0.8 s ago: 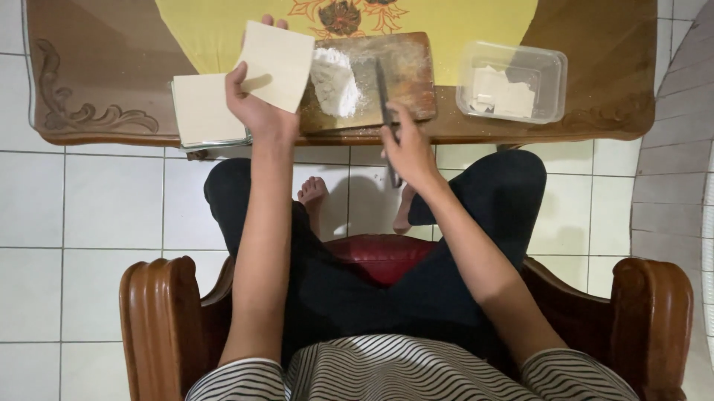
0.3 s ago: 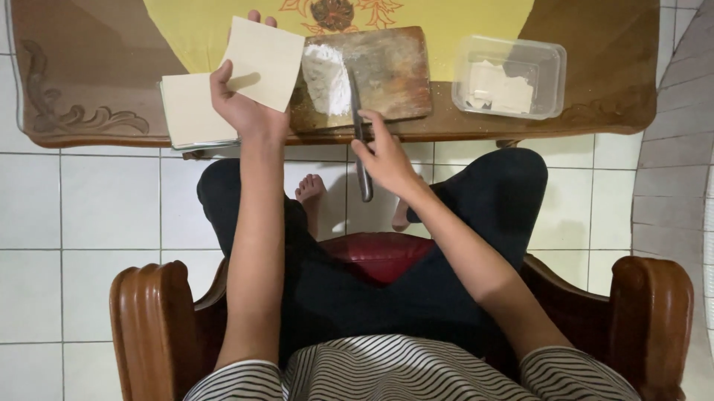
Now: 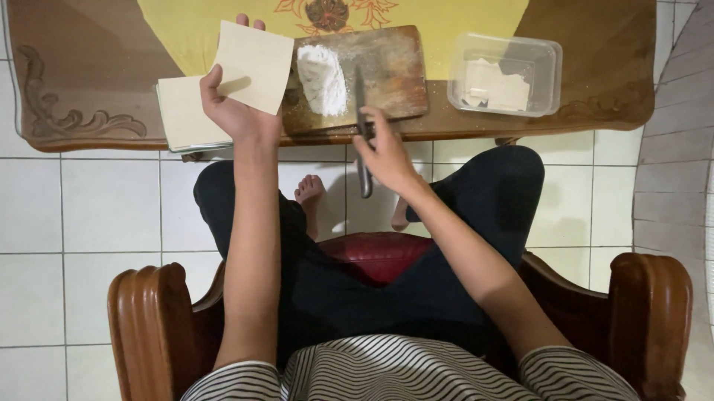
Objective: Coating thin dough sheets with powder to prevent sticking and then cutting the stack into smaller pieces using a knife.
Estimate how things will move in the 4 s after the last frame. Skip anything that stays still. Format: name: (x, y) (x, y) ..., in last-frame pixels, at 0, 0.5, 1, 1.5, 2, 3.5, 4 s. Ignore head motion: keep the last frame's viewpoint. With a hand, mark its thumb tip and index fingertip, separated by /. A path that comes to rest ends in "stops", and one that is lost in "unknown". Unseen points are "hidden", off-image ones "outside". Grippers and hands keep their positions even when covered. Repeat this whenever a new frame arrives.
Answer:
dark-handled kitchen knife: (361, 129) (364, 119) (366, 110) (372, 100) (377, 110) (428, 76) (436, 83)
thin stack of square dough sheets: (253, 67) (258, 66) (260, 64) (261, 69) (263, 69) (384, 81) (384, 78)
left hand: (222, 68)/(233, 25) (226, 67)/(238, 26) (227, 63)/(236, 23) (229, 67)/(246, 26) (243, 65)/(257, 30) (383, 65)/(385, 45) (382, 59)/(370, 20)
right hand: (356, 139)/(359, 111) (359, 128)/(361, 101) (363, 118)/(362, 93) (368, 105)/(367, 80) (372, 118)/(371, 92) (430, 89)/(434, 78) (440, 92)/(439, 85)

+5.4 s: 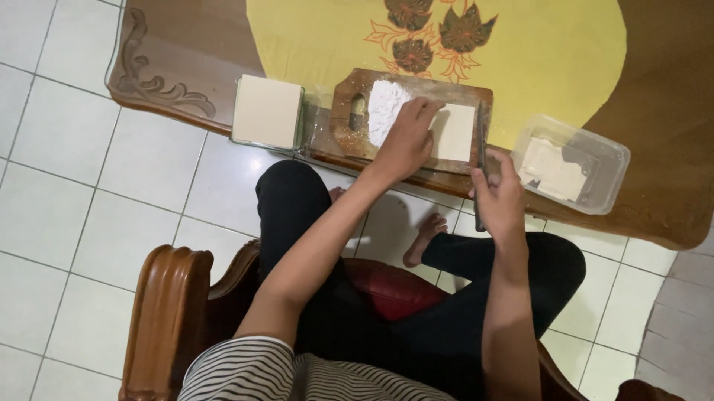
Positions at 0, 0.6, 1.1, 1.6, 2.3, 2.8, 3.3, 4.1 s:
dark-handled kitchen knife: (481, 164) (484, 166) (481, 167) (477, 166) (455, 166) (448, 161) stops
left hand: (428, 133)/(445, 106) (427, 135)/(448, 111) (430, 146)/(446, 127) (433, 151)/(446, 131) (441, 157)/(447, 123) stops
right hand: (478, 170)/(485, 152) (479, 171)/(485, 153) (477, 171)/(484, 153) (476, 173)/(482, 154) (446, 179)/(457, 152) (442, 176)/(449, 150) (445, 175)/(449, 149) (445, 171)/(448, 143)

